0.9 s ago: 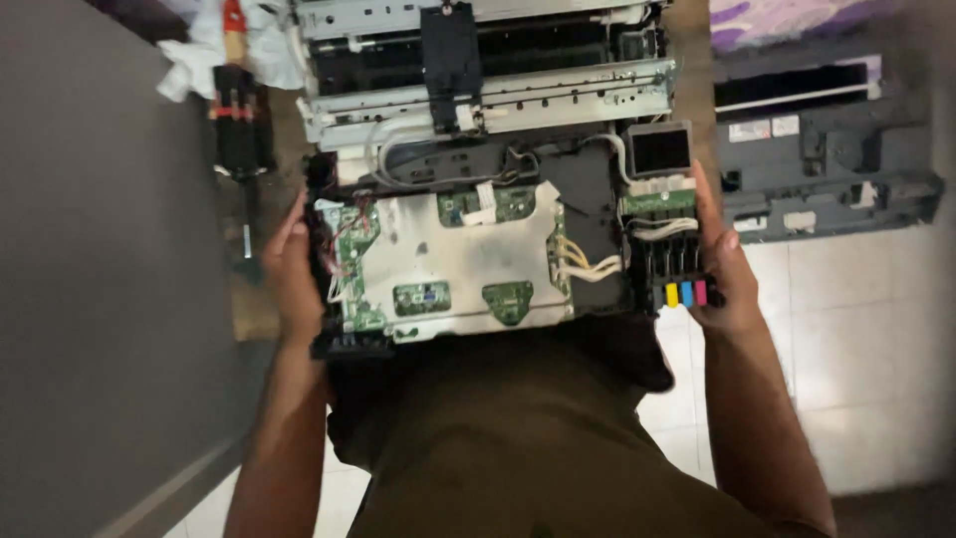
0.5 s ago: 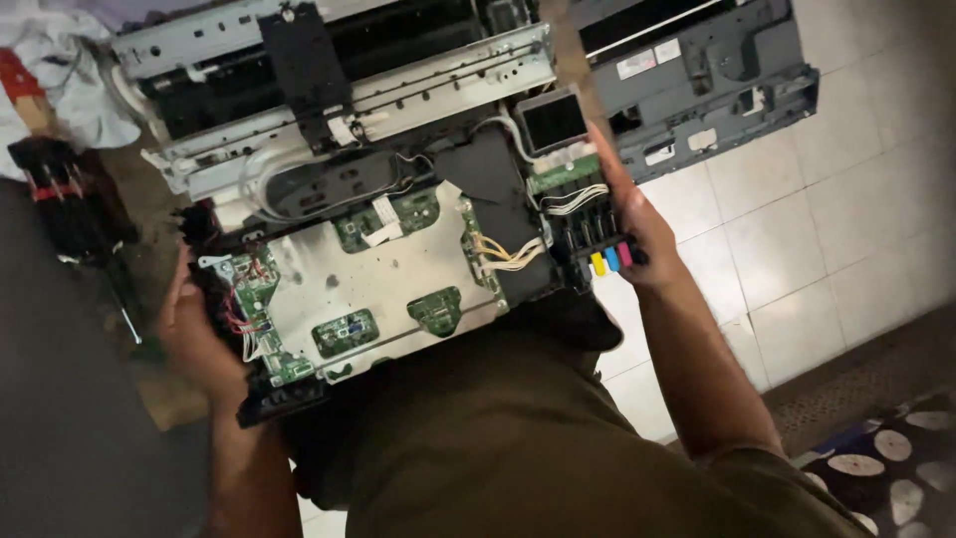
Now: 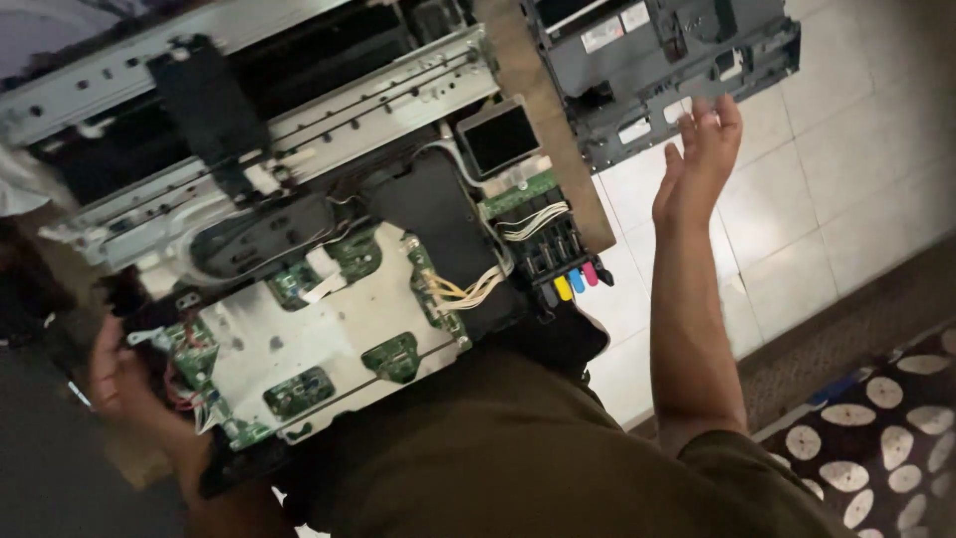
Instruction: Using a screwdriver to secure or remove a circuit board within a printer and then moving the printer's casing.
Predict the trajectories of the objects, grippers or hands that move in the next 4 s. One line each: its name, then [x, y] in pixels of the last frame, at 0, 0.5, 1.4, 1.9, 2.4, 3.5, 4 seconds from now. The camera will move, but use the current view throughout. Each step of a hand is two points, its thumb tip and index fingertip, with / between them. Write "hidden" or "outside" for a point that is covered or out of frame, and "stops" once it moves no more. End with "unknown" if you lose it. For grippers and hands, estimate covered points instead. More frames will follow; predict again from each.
gray plastic printer casing: [657, 49] [653, 53] [684, 44] [850, 60] outside hidden [439, 362]
left hand: [139, 360]/[114, 319] [109, 359]/[92, 329] [113, 350]/[101, 322] [100, 324]/[109, 294] [244, 427]/[284, 348] outside/[323, 347] [100, 502]/[197, 445]
right hand: [707, 125]/[713, 102] [665, 135]/[643, 132] [680, 123]/[666, 124] [830, 154]/[832, 142] outside [578, 531]/[587, 442] [705, 463]/[646, 386]

